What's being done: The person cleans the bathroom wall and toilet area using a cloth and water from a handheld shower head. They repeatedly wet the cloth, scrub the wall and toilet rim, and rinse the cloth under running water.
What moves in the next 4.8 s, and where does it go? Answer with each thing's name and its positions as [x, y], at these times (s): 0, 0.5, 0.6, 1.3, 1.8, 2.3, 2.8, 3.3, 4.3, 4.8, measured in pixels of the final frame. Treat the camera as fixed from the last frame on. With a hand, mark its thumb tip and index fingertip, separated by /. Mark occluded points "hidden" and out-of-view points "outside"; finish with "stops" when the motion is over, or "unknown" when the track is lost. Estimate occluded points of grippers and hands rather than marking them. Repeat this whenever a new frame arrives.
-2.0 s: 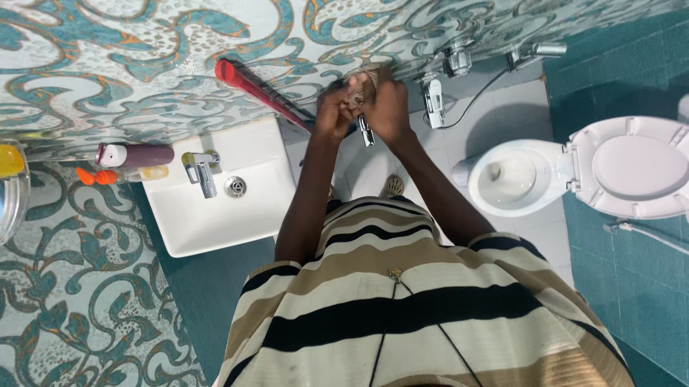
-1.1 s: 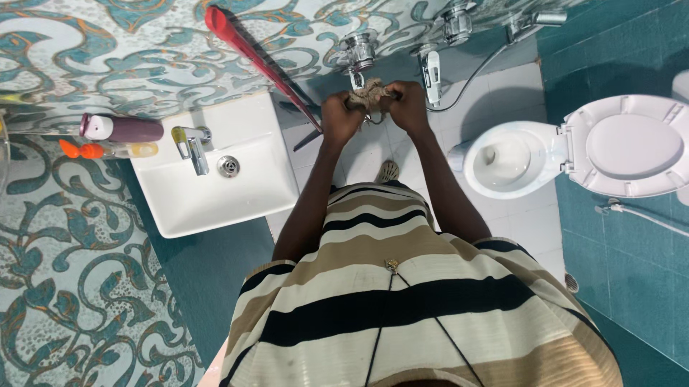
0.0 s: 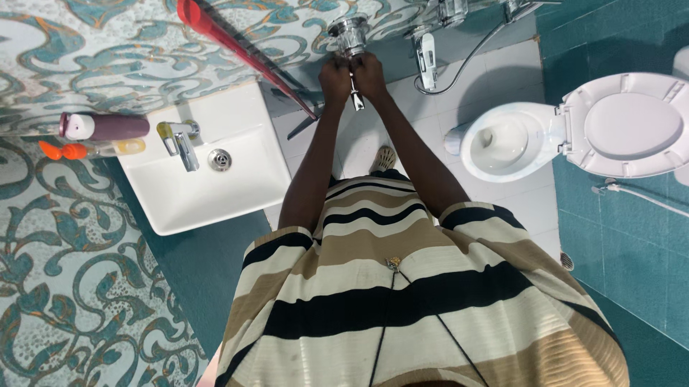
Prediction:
beige cleaning cloth: [351, 65] [351, 78] [345, 68] hidden hidden [345, 64] [345, 78] [356, 98] [347, 88] [353, 95]
left hand: [342, 56]/[342, 60] [342, 84]/[337, 90] [333, 70]/[332, 79] [343, 52]/[351, 52] [338, 57]/[344, 61] [348, 68]/[343, 59] [341, 86]/[340, 78] [347, 101]/[343, 88] [335, 80]/[334, 73] [343, 93]/[346, 92]
right hand: [352, 56]/[352, 60] [356, 79]/[359, 75] [358, 63]/[363, 61] [351, 53]/[345, 56] [353, 49]/[347, 56] [361, 66]/[353, 59] [354, 74]/[360, 72] [365, 94]/[365, 88] [362, 79]/[358, 75] [360, 84]/[355, 88]

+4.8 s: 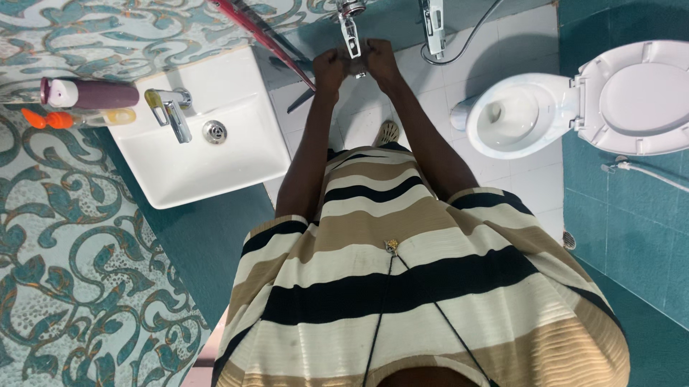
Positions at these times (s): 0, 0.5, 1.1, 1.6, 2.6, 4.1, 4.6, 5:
beige cleaning cloth: [354, 62] [355, 57] [446, 38] [442, 17] [444, 21] outside [443, 4] [438, 2]
left hand: [343, 60]/[347, 59] [342, 47]/[343, 49] [435, 36]/[427, 27] [444, 19]/[438, 8] outside/[430, 1] [430, 4]/[424, 0] outside outside
right hand: [362, 50]/[356, 55] [363, 47]/[364, 50] [456, 33]/[465, 23] [451, 13]/outside outside outside outside/[448, 1] outside

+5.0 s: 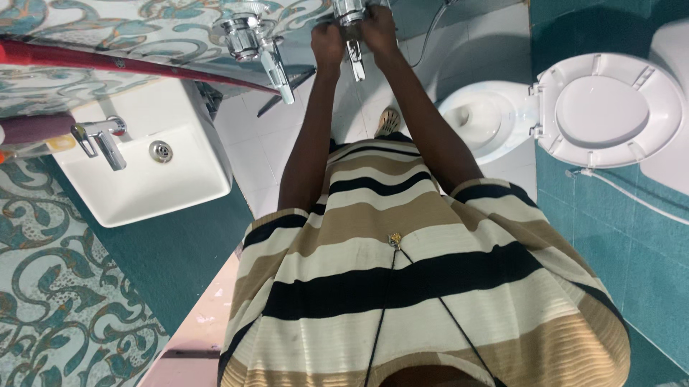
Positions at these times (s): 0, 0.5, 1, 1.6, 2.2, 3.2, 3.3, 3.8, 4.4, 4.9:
beige cleaning cloth: [351, 32] hidden hidden [365, 70] [361, 46] [357, 86] [360, 81] outside outside outside
left hand: [333, 17]/[337, 25] [340, 17]/[344, 17] [334, 18]/[340, 18] [351, 78]/[347, 71] [353, 57]/[333, 40] [343, 76]/[347, 74] [340, 81]/[343, 80] [322, 3]/outside [344, 11]/outside [326, 21]/[327, 14]
right hand: [362, 19]/[361, 18] [352, 15]/[345, 22] [350, 16]/[353, 11] [379, 75]/[377, 67] [364, 49]/[362, 30] [366, 89]/[368, 83] [368, 88]/[370, 77] outside [346, 0]/[367, 8] [318, 1]/[351, 7]

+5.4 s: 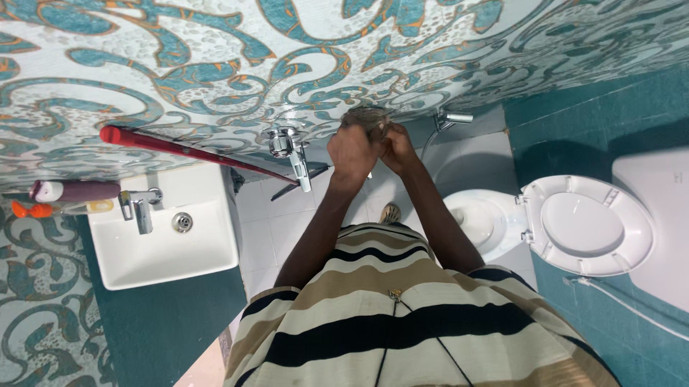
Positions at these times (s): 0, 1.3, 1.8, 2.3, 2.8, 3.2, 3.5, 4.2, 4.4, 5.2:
beige cleaning cloth: [365, 120] [356, 128] [377, 140] [475, 164] [518, 141] [495, 124] [474, 136] [496, 131] [491, 129] [457, 170]
chrome handheld sprayer with hose: [458, 118] [458, 118] [458, 118] [458, 118] [470, 109] [466, 109] [465, 97] [478, 118] [473, 112] [464, 90]
left hand: [382, 129]/[355, 126] [338, 122]/[359, 118] [381, 149]/[363, 149] [464, 140]/[469, 112] [490, 118]/[486, 105] [488, 120]/[486, 108] [492, 112]/[488, 100] [499, 135]/[504, 124] [495, 129]/[500, 114] [495, 105]/[487, 85]
right hand: [383, 128]/[380, 124] [349, 146]/[357, 126] [389, 145]/[391, 138] [487, 157]/[476, 144] [534, 145]/[530, 128] [464, 139]/[492, 108] [450, 147]/[467, 130] [490, 138]/[470, 118] [523, 117]/[490, 103] [443, 183]/[448, 173]

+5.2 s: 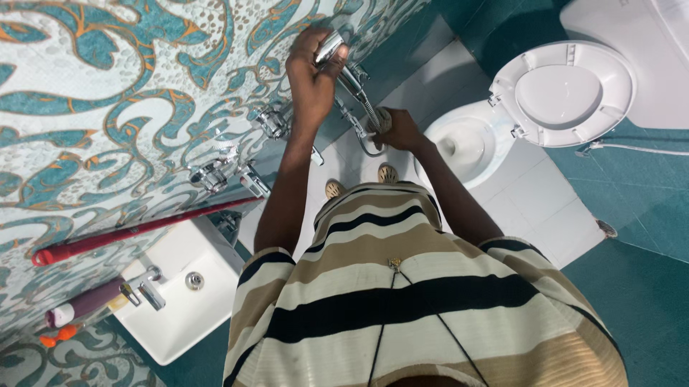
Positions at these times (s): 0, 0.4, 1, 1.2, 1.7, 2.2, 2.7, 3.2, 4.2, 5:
beige cleaning cloth: [381, 120] [405, 69] [368, 108] [399, 85] [365, 66] [357, 67] [367, 69] [392, 122] [381, 127] [348, 163]
chrome handheld sprayer with hose: [329, 47] [332, 54] [298, 72] [305, 84] [309, 98] [304, 100] [318, 111] [357, 64] [362, 65] hidden
left hand: [347, 52]/[331, 37] [347, 51]/[334, 33] [310, 69]/[295, 48] [314, 80]/[301, 60] [314, 92]/[303, 77] [312, 93]/[302, 81] [330, 108]/[317, 91] [362, 72]/[358, 53] [382, 135]/[360, 114] [341, 172]/[341, 164]
right hand: [374, 139]/[375, 127] [399, 74]/[399, 51] [368, 96]/[362, 95] [393, 78]/[393, 80] [355, 76]/[356, 75] [354, 78]/[366, 56] [354, 83]/[361, 83] [384, 137]/[391, 134] [375, 148]/[380, 122] [360, 159]/[369, 154]

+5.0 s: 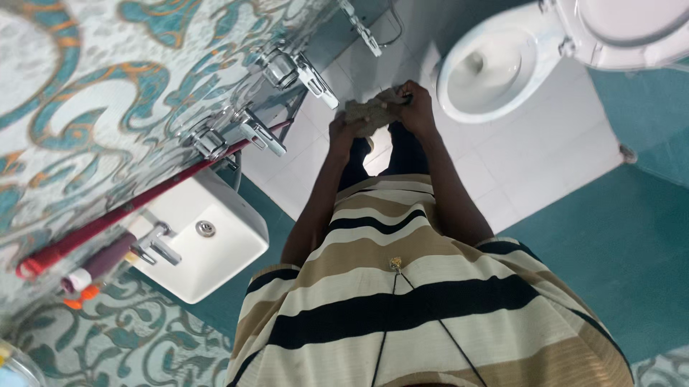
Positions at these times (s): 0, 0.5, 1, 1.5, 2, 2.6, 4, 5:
beige cleaning cloth: [371, 112] [371, 72] [365, 35] [363, 47] [364, 42] [365, 44] [372, 54] [379, 68]
left hand: [363, 123]/[361, 111] [349, 86]/[351, 83] [368, 45]/[356, 38] [366, 48]/[365, 40] [358, 42]/[365, 38] [367, 50]/[366, 48] [366, 58]/[354, 50] [375, 75]/[374, 74]
right hand: [388, 107]/[400, 101] [383, 63]/[397, 60] [369, 43]/[371, 30] [372, 44]/[370, 46] [368, 45]/[363, 42] [370, 44]/[372, 45] [378, 47]/[379, 40] [382, 71]/[385, 65]

